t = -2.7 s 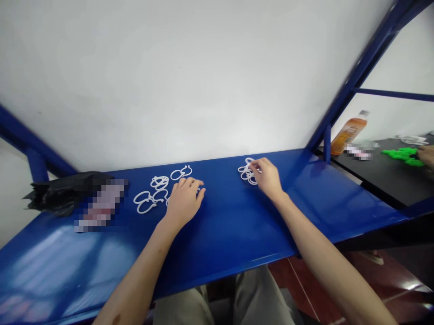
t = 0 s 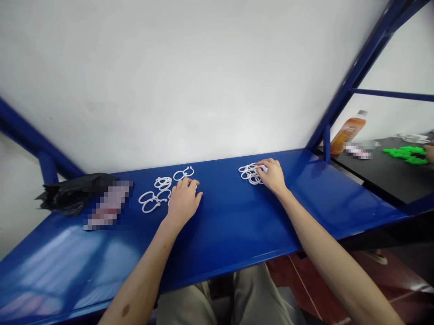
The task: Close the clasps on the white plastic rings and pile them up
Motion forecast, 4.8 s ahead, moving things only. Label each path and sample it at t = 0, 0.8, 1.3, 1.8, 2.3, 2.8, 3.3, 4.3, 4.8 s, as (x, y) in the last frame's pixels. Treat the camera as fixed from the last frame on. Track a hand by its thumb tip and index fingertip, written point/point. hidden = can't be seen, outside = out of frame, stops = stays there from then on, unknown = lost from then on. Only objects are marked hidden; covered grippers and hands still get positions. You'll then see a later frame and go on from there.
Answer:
white plastic clasp ring: (191, 185) (222, 200) (224, 200) (226, 206) (227, 210) (226, 209) (266, 169) (267, 179) hidden
white plastic clasp ring: (180, 196) (180, 196) (180, 196) (180, 196) (180, 196) (180, 196) (186, 195) (197, 192) (204, 194)
left hand: (200, 192)/(199, 185) (218, 191)/(220, 194) (217, 193)/(219, 195) (217, 198)/(217, 203) (217, 198)/(217, 203) (218, 199)/(218, 203) (192, 192)/(188, 189) (207, 196)/(209, 191) (204, 199)/(212, 194)
right hand: (258, 168)/(255, 166) (223, 196)/(220, 196) (223, 195)/(223, 197) (225, 200)/(225, 204) (223, 203)/(226, 208) (222, 203)/(225, 206) (267, 167)/(263, 166) (269, 175)/(271, 176) (254, 169)/(254, 170)

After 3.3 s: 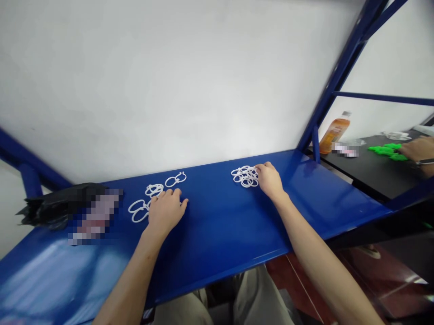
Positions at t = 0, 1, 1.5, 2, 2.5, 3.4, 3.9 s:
white plastic clasp ring: (257, 172) (259, 181) hidden hidden hidden hidden hidden
white plastic clasp ring: (176, 202) (188, 199) (196, 200) (212, 197) (217, 205) (251, 178) hidden
white plastic clasp ring: (168, 206) (171, 202) (174, 203) (177, 203) (177, 203) (192, 200) (201, 199)
white plastic clasp ring: (165, 212) (165, 212) (165, 212) (165, 212) (165, 212) (186, 205) (198, 201)
left hand: (184, 198)/(180, 196) (199, 202)/(201, 196) (197, 205)/(205, 199) (209, 195)/(211, 189) (213, 201)/(213, 200) (192, 199)/(190, 194) (205, 196)/(207, 192)
right hand: (258, 170)/(255, 169) (261, 178)/(263, 178) (245, 173)/(246, 173) (217, 195)/(213, 193) (217, 199)/(214, 200) (251, 176)/(250, 178) (228, 186)/(222, 185)

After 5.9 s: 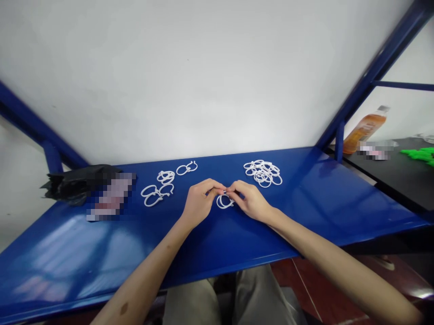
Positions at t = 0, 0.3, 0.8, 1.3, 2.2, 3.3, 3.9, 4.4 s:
white plastic clasp ring: (226, 199) (226, 197) (263, 174) (261, 173) hidden hidden hidden hidden
white plastic clasp ring: (223, 203) (223, 203) (225, 202) (225, 199) (226, 198) (248, 175) hidden hidden
white plastic clasp ring: (182, 170) (182, 170) (182, 170) (182, 170) (182, 170) (182, 170) (197, 175) (197, 182)
left hand: (219, 188)/(225, 192) (221, 188)/(224, 187) (231, 208)/(233, 193) (230, 198)/(233, 196) (223, 189)/(223, 192) (217, 184)/(215, 182) (195, 180)/(192, 175) (201, 184)/(201, 183)
right hand: (229, 193)/(229, 197) (228, 192)/(227, 194) (261, 172)/(259, 171) (257, 169)/(256, 170) (228, 193)/(227, 197) (252, 173)/(246, 172) (281, 169)/(279, 168) (289, 170)/(285, 169)

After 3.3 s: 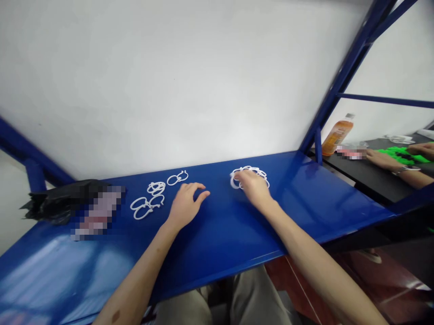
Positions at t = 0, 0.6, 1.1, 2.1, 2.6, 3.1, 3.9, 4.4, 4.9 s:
white plastic clasp ring: (172, 180) (187, 184) (188, 191) (194, 191) (217, 195) (220, 206) (247, 173) (245, 175) hidden
white plastic clasp ring: (182, 176) (182, 176) (182, 176) (182, 176) (182, 176) (182, 176) (185, 179) (206, 195) (207, 199)
left hand: (207, 192)/(205, 190) (186, 189)/(183, 185) (192, 193)/(192, 192) (196, 193)/(198, 190) (213, 193)/(215, 190) (212, 203)/(215, 208) (192, 186)/(191, 182) (211, 201)/(213, 197) (211, 201)/(203, 196)
right hand: (240, 179)/(235, 179) (268, 173)/(266, 173) (275, 173)/(272, 173) (271, 173)/(265, 173) (221, 200)/(220, 191) (225, 201)/(216, 202) (244, 174)/(244, 178) (244, 176)/(243, 176) (225, 190)/(224, 190)

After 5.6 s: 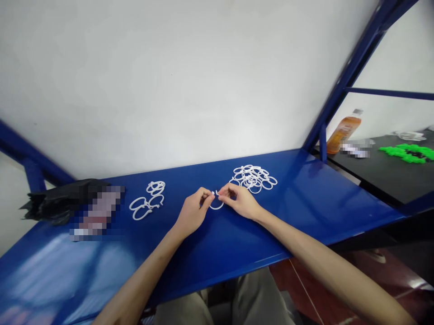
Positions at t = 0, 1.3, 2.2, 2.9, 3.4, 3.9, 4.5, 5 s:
white plastic clasp ring: (216, 201) (248, 174) hidden hidden hidden hidden hidden hidden
white plastic clasp ring: (157, 186) (160, 184) (184, 193) (185, 191) (191, 185) (206, 192) (214, 188) (217, 196)
white plastic clasp ring: (154, 189) hidden hidden (185, 196) (195, 197) (195, 197) (195, 197) hidden
white plastic clasp ring: (157, 191) hidden hidden (181, 199) (192, 204) stops
left hand: (213, 195)/(212, 200) (172, 192)/(169, 189) (189, 196)/(185, 196) (187, 190)/(187, 188) (187, 182)/(182, 179) (196, 194)/(194, 192) (189, 196)/(193, 187) (212, 203)/(214, 193)
right hand: (218, 197)/(219, 196) (245, 173)/(245, 175) (230, 187)/(228, 190) (225, 195)/(226, 197) (217, 198)/(216, 195) (211, 192)/(212, 193) (219, 188)/(216, 181) (218, 191)/(210, 190)

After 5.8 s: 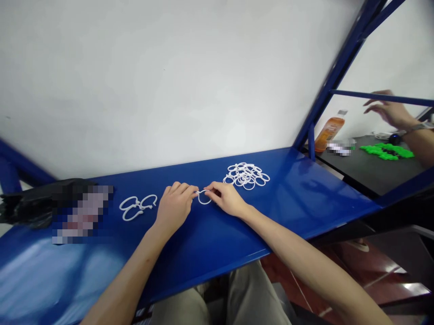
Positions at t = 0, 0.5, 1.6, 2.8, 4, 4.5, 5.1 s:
white plastic clasp ring: (204, 197) (205, 201) (245, 170) hidden hidden hidden hidden
white plastic clasp ring: hidden hidden (187, 192) (202, 194) (256, 171) hidden hidden
white plastic clasp ring: (186, 200) (186, 200) (186, 200) hidden (190, 196) (205, 198) (209, 198)
left hand: (196, 193)/(198, 192) (194, 193)/(201, 190) (183, 195)/(187, 192) (200, 191)/(200, 184) (192, 196)/(189, 187) (204, 193)/(203, 194) (202, 195)/(204, 193)
right hand: (206, 192)/(205, 193) (205, 198)/(205, 200) (244, 168)/(244, 171) (208, 191)/(206, 191) (258, 168)/(255, 169) (208, 195)/(205, 191) (211, 191)/(210, 193)

